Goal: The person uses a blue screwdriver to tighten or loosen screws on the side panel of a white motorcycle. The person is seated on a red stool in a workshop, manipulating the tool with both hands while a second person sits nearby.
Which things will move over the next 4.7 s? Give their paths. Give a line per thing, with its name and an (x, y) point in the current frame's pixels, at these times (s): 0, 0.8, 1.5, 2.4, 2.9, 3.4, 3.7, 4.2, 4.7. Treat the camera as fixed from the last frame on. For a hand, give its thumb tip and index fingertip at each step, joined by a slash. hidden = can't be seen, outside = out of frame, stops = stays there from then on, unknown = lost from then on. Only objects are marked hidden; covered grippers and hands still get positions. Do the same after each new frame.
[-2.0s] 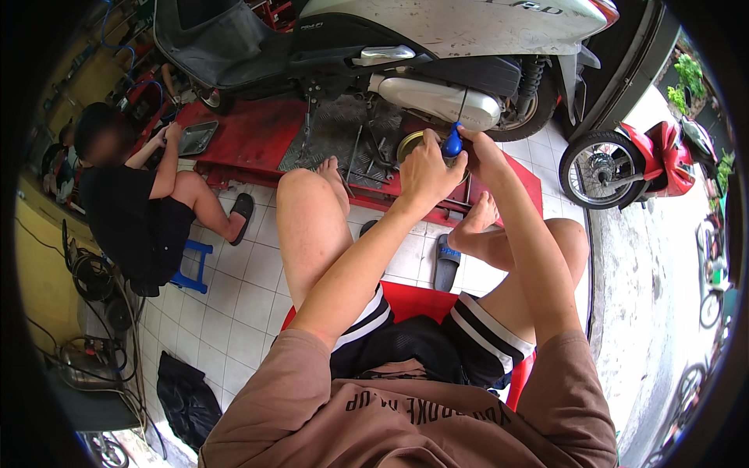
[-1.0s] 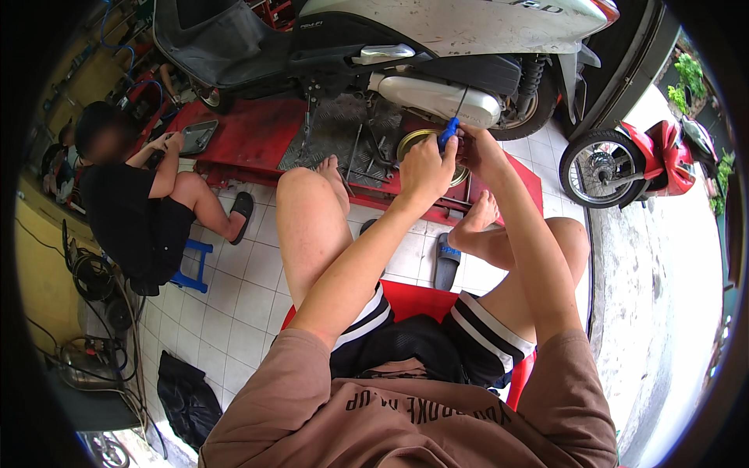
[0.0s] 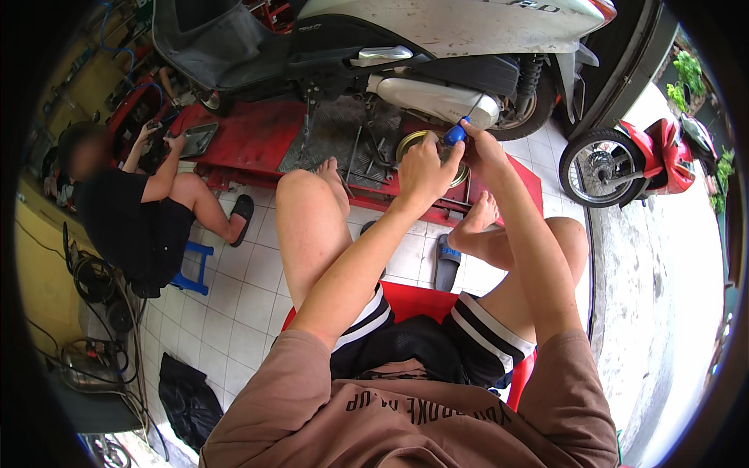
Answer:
blue-handled screwdriver: (461, 126) (464, 138) (461, 140) (461, 139) (461, 139) (461, 141) (456, 142) (453, 142) (418, 121)
left hand: (457, 143)/(441, 156) (463, 161)/(449, 171) (465, 164)/(450, 173) (464, 165)/(451, 173) (466, 165)/(451, 175) (458, 152)/(441, 161) (463, 168)/(440, 167) (458, 172)/(440, 169) (433, 155)/(416, 152)
right hand: (463, 120)/(456, 127) (462, 129)/(457, 134) (459, 131)/(457, 138) (459, 131)/(455, 137) (459, 132)/(454, 137) (458, 130)/(454, 137) (454, 132)/(449, 138) (450, 134)/(447, 142) (418, 121)/(417, 127)

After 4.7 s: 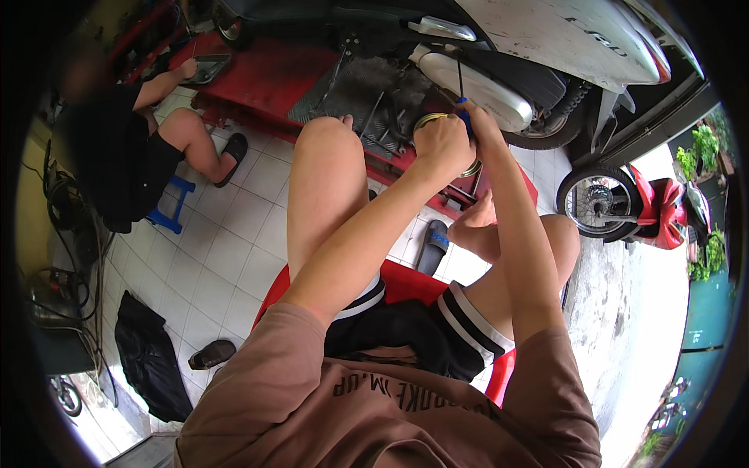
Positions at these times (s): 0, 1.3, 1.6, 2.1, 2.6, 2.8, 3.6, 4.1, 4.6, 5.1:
blue-handled screwdriver: (462, 105) (470, 100) (470, 102) (470, 102) (463, 97) (465, 98) (453, 92) (456, 89) (452, 91) (459, 92)
left hand: (471, 143)/(453, 135) (476, 144)/(474, 138) (475, 145)/(475, 140) (476, 144)/(475, 139) (467, 135)/(463, 131) (472, 131)/(457, 129) (461, 107)/(439, 115) (455, 99)/(443, 128) (462, 112)/(433, 119) (451, 97)/(449, 123)
right hand: (460, 105)/(455, 110) (477, 102)/(473, 113) (475, 106)/(469, 115) (478, 107)/(471, 113) (476, 99)/(465, 99) (473, 96)/(464, 103) (455, 85)/(448, 90) (460, 91)/(450, 92) (455, 82)/(447, 90) (462, 88)/(446, 86)

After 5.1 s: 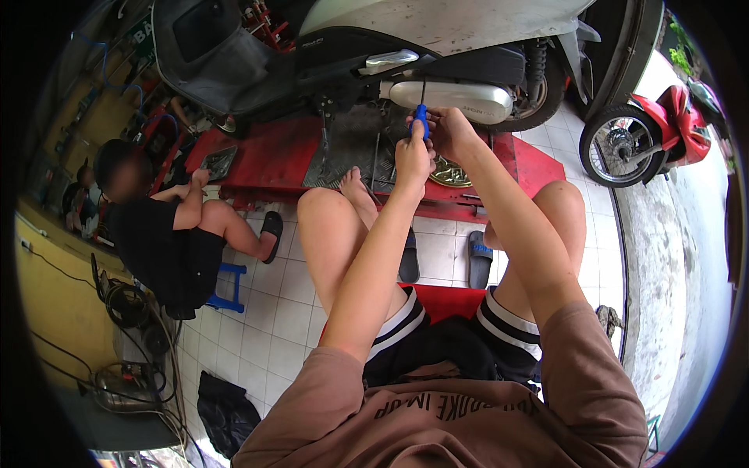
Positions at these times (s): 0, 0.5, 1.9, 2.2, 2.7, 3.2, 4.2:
left hand: (414, 121)/(424, 145) (431, 126)/(415, 141) (408, 119)/(424, 144) (428, 134)/(410, 144) (427, 131)/(408, 145) (417, 128)/(409, 149) (402, 126)/(419, 153)
right hand: (424, 107)/(411, 112) (425, 105)/(418, 113) (420, 112)/(409, 117) (420, 114)/(418, 122) (416, 111)/(413, 115) (414, 112)/(410, 116) (411, 116)/(408, 124)

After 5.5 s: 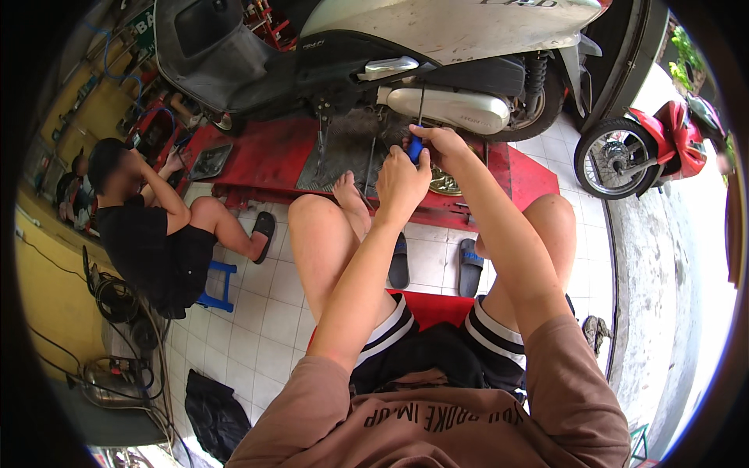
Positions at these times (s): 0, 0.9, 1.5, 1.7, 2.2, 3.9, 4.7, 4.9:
blue-handled screwdriver: (417, 138) (412, 128) (408, 122) (409, 121) (409, 117) (422, 136) (430, 129) (422, 130)
left hand: (421, 142)/(410, 162) (419, 137)/(401, 148) (415, 134)/(399, 149) (417, 137)/(398, 152) (412, 130)/(400, 156) (424, 145)/(414, 168) (427, 140)/(433, 159) (413, 138)/(428, 154)
right hand: (414, 126)/(411, 132) (415, 116)/(411, 123) (412, 114)/(408, 121) (412, 112)/(408, 120) (413, 116)/(409, 119) (420, 128)/(424, 133) (427, 120)/(429, 123) (427, 118)/(422, 124)

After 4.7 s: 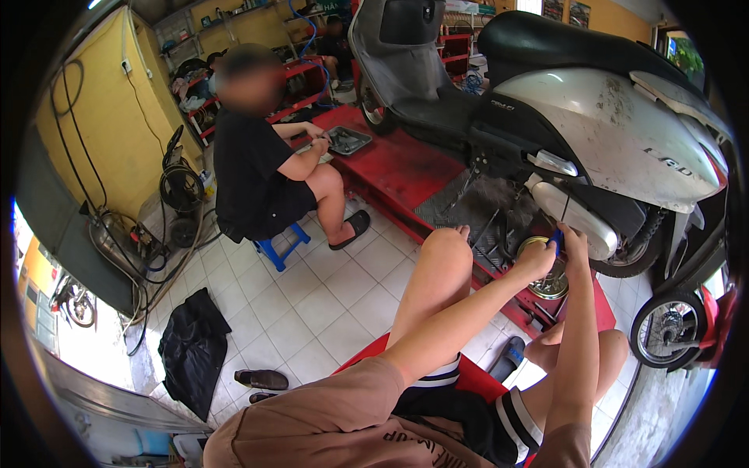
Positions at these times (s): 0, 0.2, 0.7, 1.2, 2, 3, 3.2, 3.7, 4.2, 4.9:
left hand: (554, 241)/(548, 258) (544, 233)/(547, 253) (553, 248)/(534, 253) (538, 231)/(533, 246) (550, 247)/(538, 257) (555, 246)/(543, 257) (555, 248)/(542, 251) (555, 237)/(540, 236) (556, 237)/(546, 228) (558, 235)/(548, 224)

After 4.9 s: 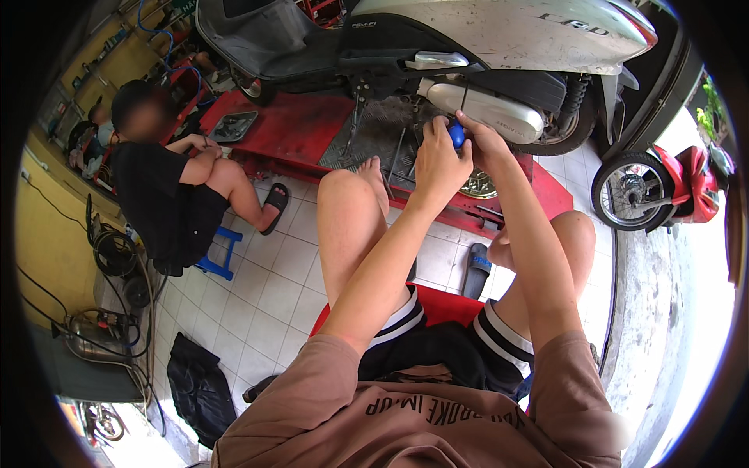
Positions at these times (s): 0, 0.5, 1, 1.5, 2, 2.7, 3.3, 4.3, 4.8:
blue-handled screwdriver: (459, 126) (463, 127) (461, 124) (462, 130) (449, 142) (436, 135) (438, 138) (467, 133) (470, 133)
left hand: (463, 131)/(447, 123) (469, 139)/(450, 124) (469, 142)/(449, 142) (471, 153)/(452, 140) (478, 140)/(482, 146) (480, 135)/(488, 147) (481, 137)/(487, 149) (500, 148)/(499, 161) (497, 143)/(494, 160)
right hand: (458, 116)/(453, 120) (460, 110)/(454, 118) (466, 115)/(458, 119) (464, 120)/(458, 125) (462, 107)/(452, 110) (479, 76)/(475, 73) (479, 75)/(475, 71) (481, 74)/(476, 70) (473, 121)/(473, 122)

